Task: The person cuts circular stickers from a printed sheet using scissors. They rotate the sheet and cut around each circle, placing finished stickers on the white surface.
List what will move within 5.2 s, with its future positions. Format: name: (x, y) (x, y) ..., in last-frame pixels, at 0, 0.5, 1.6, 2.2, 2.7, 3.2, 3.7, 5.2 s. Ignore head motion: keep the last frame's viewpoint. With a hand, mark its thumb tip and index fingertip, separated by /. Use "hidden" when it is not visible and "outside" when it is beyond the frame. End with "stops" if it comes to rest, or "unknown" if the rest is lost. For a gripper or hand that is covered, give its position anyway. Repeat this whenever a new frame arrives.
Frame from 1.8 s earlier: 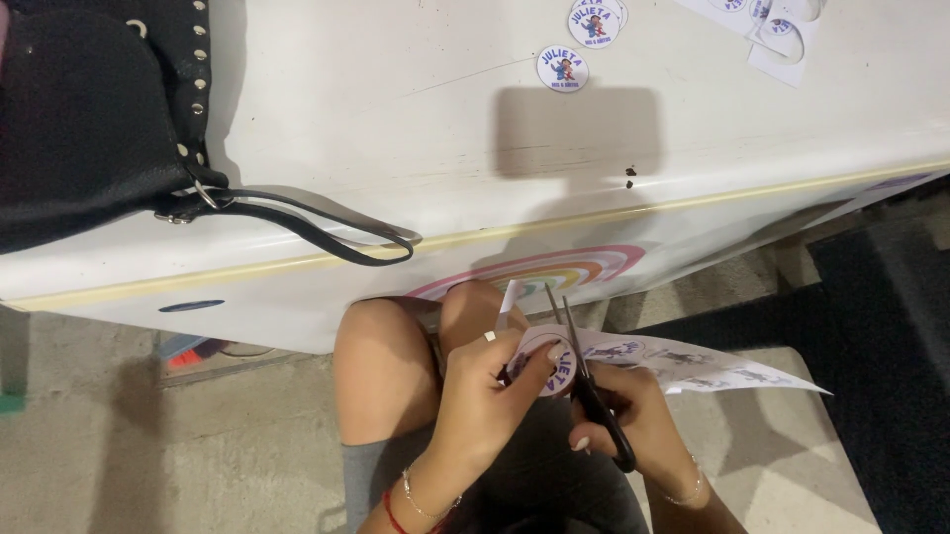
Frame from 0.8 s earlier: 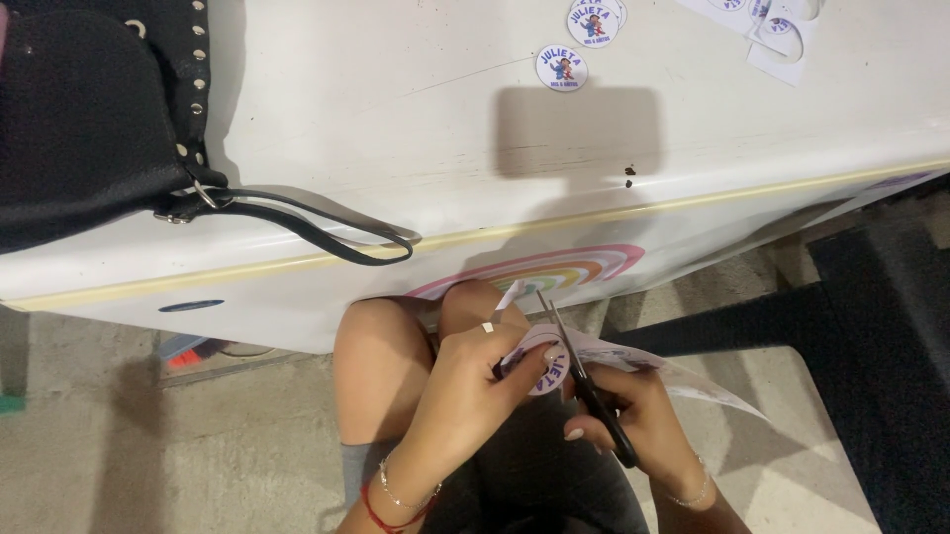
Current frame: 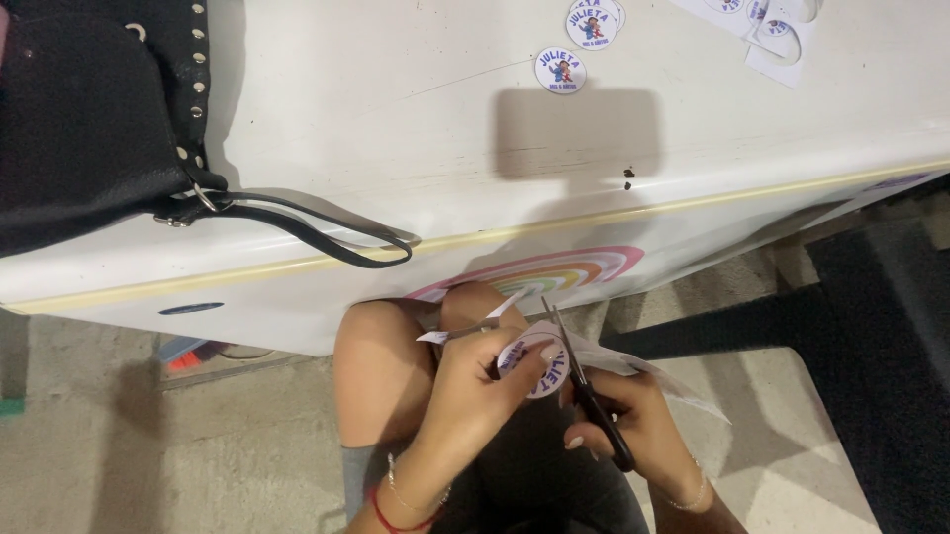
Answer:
right hand: (564, 436)/(571, 416) (571, 443)/(586, 420) (565, 444)/(569, 412) (561, 436)/(587, 420) (559, 431)/(575, 411) (566, 442)/(591, 423) (559, 433)/(573, 407) (567, 451)/(568, 412)

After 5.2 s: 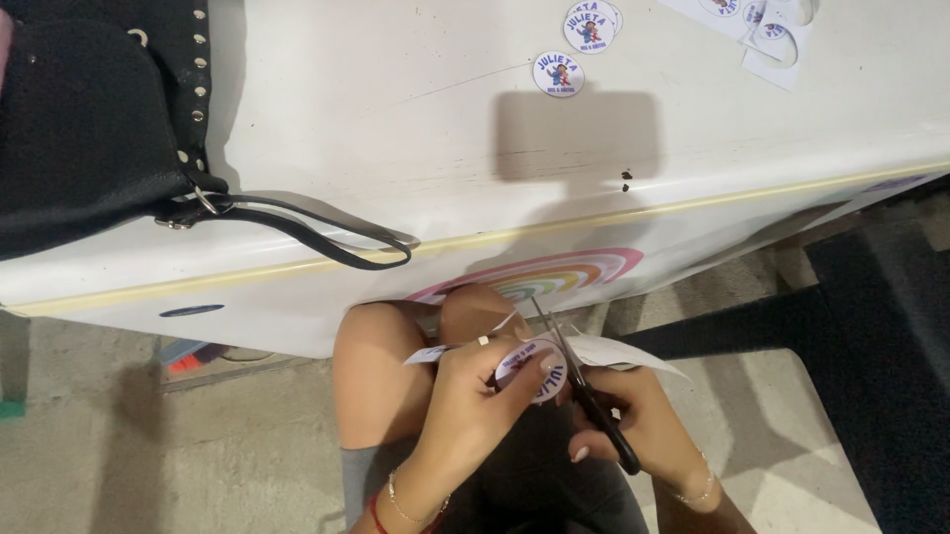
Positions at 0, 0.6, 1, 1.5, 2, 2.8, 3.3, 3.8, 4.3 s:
printed sticker sheet: (591, 350) (588, 346) (589, 346) (586, 344) (583, 345) (579, 341) (578, 333) (572, 333) (570, 329)
left hand: (547, 357)/(525, 391) (555, 360)/(531, 388) (558, 362)/(532, 392) (557, 364)/(529, 395) (553, 366)/(544, 387) (548, 367)/(535, 383) (551, 360)/(521, 394) (549, 362)/(515, 394) (549, 364)/(532, 385)
right hand: (568, 451)/(568, 412) (565, 443)/(593, 423) (564, 440)/(593, 420) (563, 436)/(581, 412) stops

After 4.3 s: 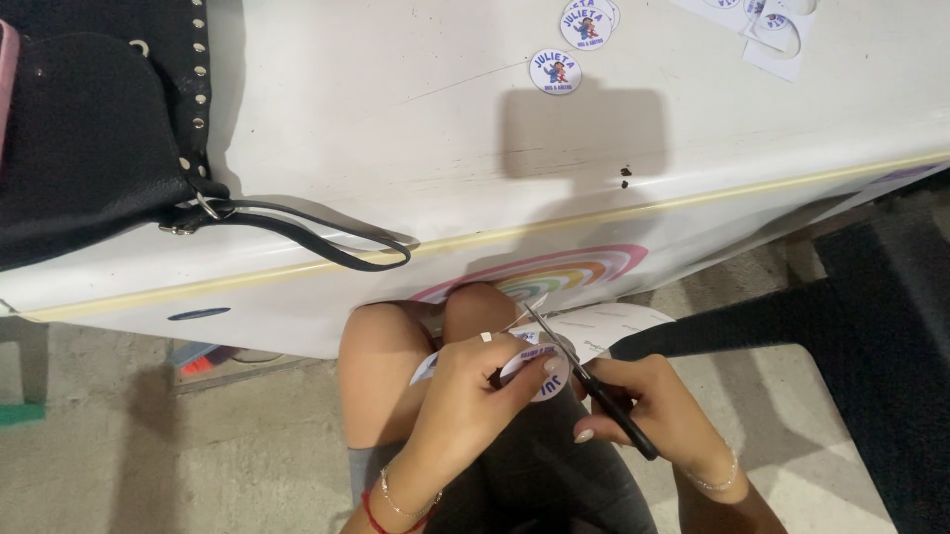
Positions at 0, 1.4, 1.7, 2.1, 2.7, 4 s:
black-handled scissors: (589, 383) (591, 380) (592, 382) (591, 383) (593, 369) (708, 21)
printed sticker sheet: (570, 326) (564, 323) (564, 324) (560, 325) (517, 285) (511, 295)
round Julieta sticker: (534, 372) (539, 377) (537, 378) (533, 378) (526, 371) (593, 65)
left hand: (550, 361)/(533, 382) (548, 360)/(531, 385) (549, 359)/(527, 387) (543, 360)/(524, 386) (540, 354)/(489, 380) (449, 322)/(428, 300)
right hand: (574, 433)/(589, 409) (580, 432)/(591, 407) (579, 432)/(594, 409) (576, 432)/(595, 410) (580, 422)/(593, 399) (648, 40)/(684, 35)

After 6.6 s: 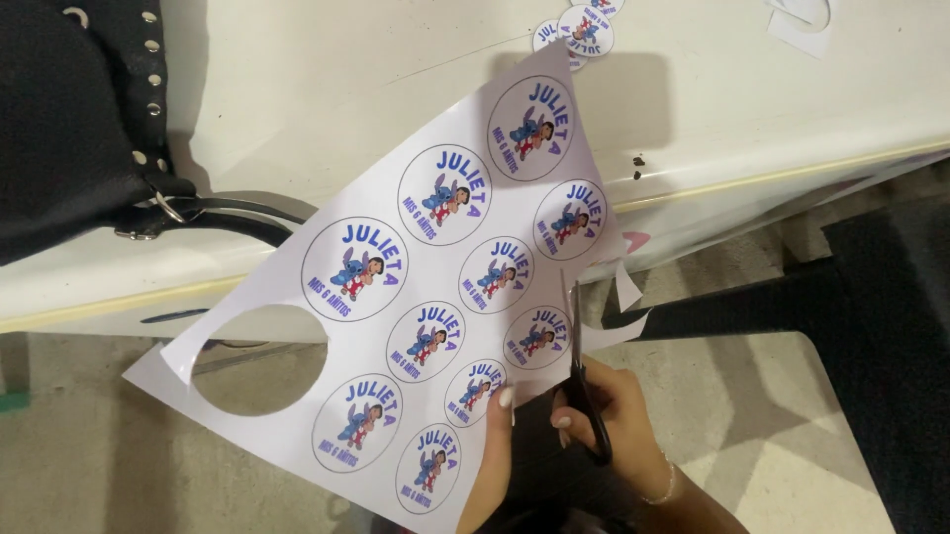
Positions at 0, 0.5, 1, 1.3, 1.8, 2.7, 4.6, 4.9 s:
printed sticker sheet: hidden (433, 307) (433, 304) (433, 301) (439, 285) (452, 271) hidden hidden
right hand: (548, 412)/(551, 400) (553, 403)/(559, 390) (550, 405)/(565, 404) (549, 411)/(564, 408) (551, 411)/(565, 405) (560, 426)/(575, 407) (566, 405)/(584, 407) (568, 406)/(587, 407)

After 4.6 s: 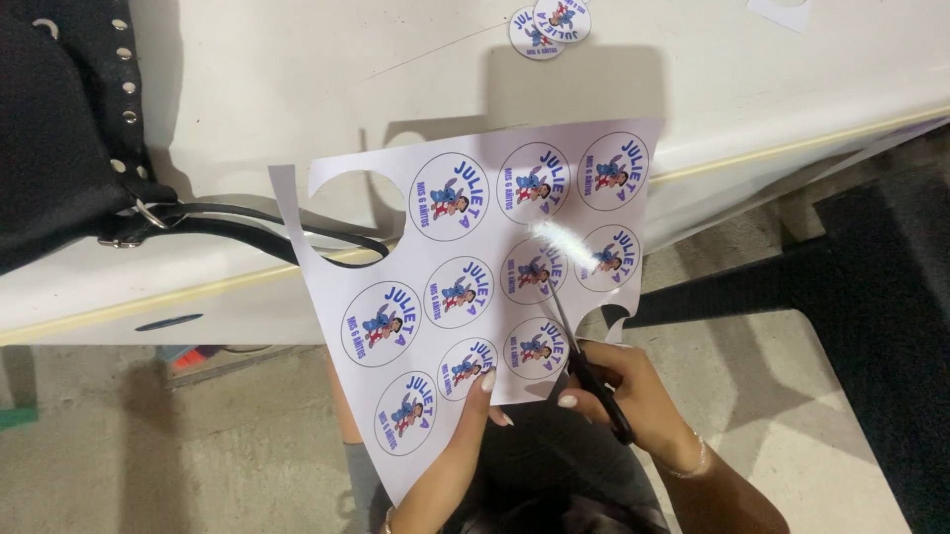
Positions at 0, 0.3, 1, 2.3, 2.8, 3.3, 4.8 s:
black-handled scissors: (580, 363) (581, 362) (582, 364) (585, 366) (558, 382) stops
printed sticker sheet: hidden hidden hidden (530, 254) (540, 261) (541, 263) (578, 268)
right hand: (557, 396)/(577, 396) (560, 396)/(580, 397) (563, 407)/(565, 387) (568, 411)/(570, 390) (551, 415)/(516, 392) (545, 414)/(543, 397) (560, 405)/(524, 387)

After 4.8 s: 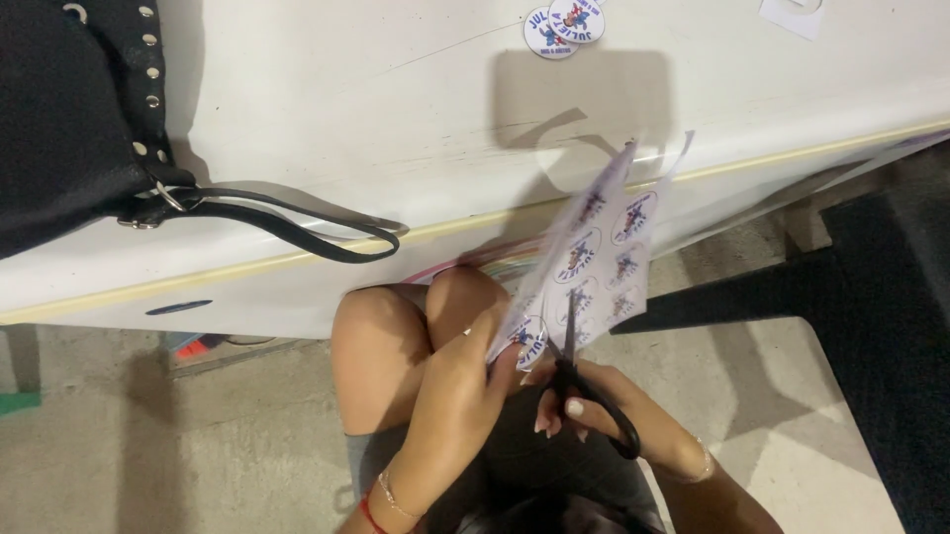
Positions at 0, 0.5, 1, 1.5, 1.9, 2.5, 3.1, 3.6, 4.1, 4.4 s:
printed sticker sheet: (586, 267) (583, 253) (576, 255) (591, 267) (584, 262) (600, 273) (636, 276) (619, 275) (622, 272) (628, 278)
left hand: (508, 355)/(517, 312) (521, 355)/(491, 282) (521, 358)/(499, 300) (514, 360)/(504, 313) (513, 364)/(498, 307) (510, 364)/(502, 314) (526, 348)/(512, 304) (538, 348)/(528, 370) (538, 347)/(527, 385) (540, 348)/(531, 386)
right hand: (565, 401)/(529, 383) (553, 409)/(559, 399) (552, 407)/(554, 392) (553, 413)/(558, 394) (556, 415)/(555, 389) (555, 415)/(565, 395) (564, 415)/(566, 393) (554, 418)/(559, 396) (553, 414)/(554, 385) (553, 414)/(552, 384)

